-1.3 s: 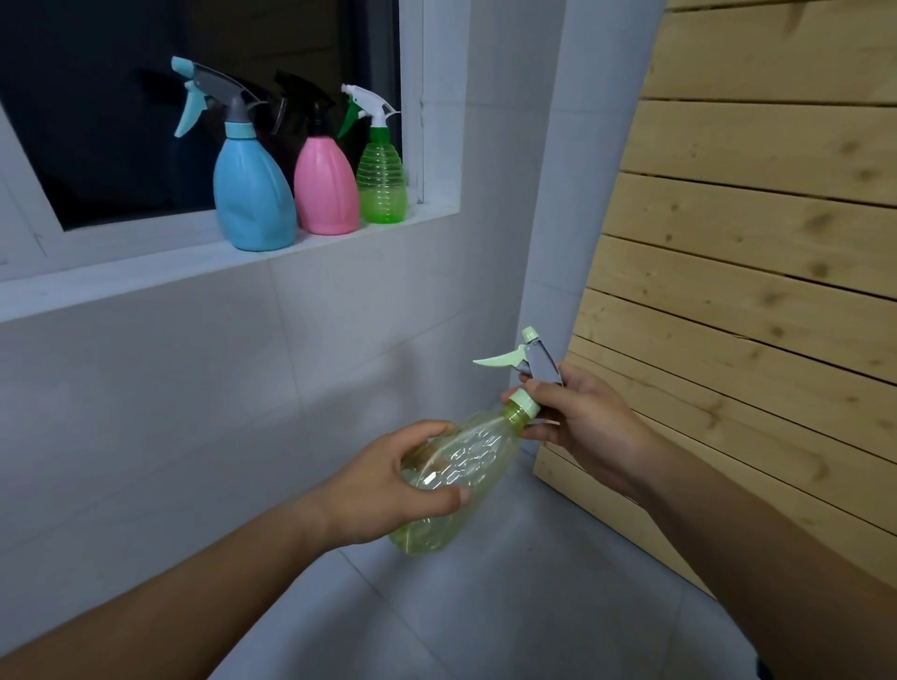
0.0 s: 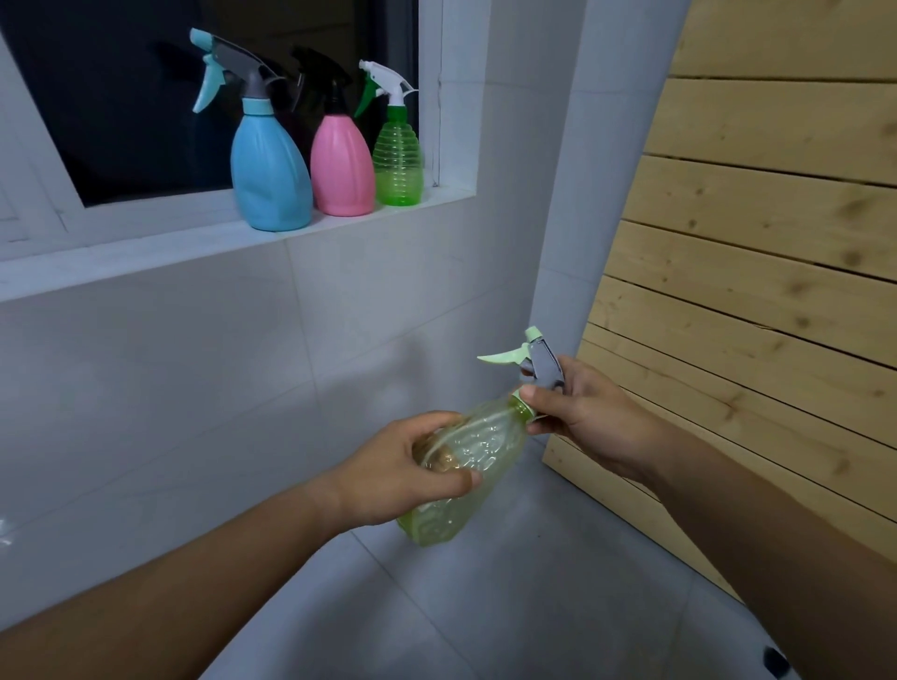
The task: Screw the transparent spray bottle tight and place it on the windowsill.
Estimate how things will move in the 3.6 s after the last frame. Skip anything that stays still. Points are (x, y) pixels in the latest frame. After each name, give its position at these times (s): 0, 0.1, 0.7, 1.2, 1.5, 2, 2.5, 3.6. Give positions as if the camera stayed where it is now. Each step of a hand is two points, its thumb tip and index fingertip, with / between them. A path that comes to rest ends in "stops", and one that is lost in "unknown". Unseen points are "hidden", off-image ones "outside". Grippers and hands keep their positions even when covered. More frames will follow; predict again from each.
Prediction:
transparent yellow-green spray bottle: (474, 456) (475, 454) (467, 450) (467, 447) (476, 430) (474, 423) (425, 362) (129, 153)
left hand: (481, 477)/(481, 437) (481, 476)/(480, 438) (473, 474)/(470, 439) (477, 470)/(471, 435) (477, 453)/(478, 430) (487, 436)/(478, 418) (428, 361)/(415, 358) (127, 163)/(107, 138)
right hand: (518, 389)/(511, 368) (514, 382)/(514, 371) (498, 383)/(498, 368) (500, 379)/(500, 369) (513, 357)/(495, 350) (507, 345)/(496, 345) (456, 297)/(447, 299) (154, 197)/(167, 147)

